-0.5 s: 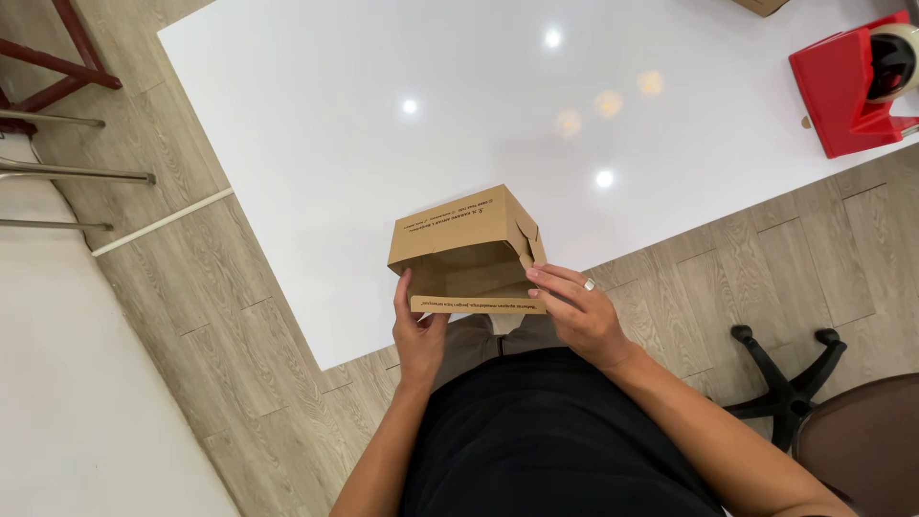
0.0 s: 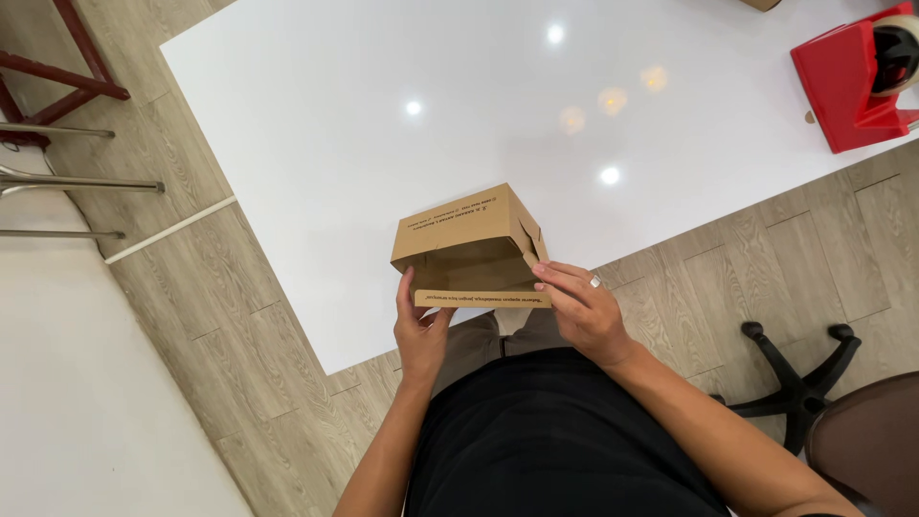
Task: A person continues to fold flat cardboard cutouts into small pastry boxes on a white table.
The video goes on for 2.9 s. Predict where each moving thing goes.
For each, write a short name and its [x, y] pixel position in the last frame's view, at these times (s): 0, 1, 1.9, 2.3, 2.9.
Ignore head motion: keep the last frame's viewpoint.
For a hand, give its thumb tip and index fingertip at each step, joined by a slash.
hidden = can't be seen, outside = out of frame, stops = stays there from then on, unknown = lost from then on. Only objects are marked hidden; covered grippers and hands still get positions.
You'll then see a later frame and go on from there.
brown cardboard pastry box: [471, 250] [469, 249] [470, 251] [469, 253] [443, 234]
left hand: [456, 301]/[406, 269] [455, 303]/[407, 271] [451, 306]/[403, 273] [450, 313]/[408, 270] [415, 255]/[363, 206]
right hand: [541, 289]/[531, 284] [536, 286]/[523, 284] [537, 289]/[535, 296] [531, 287]/[535, 270] [496, 259]/[506, 258]

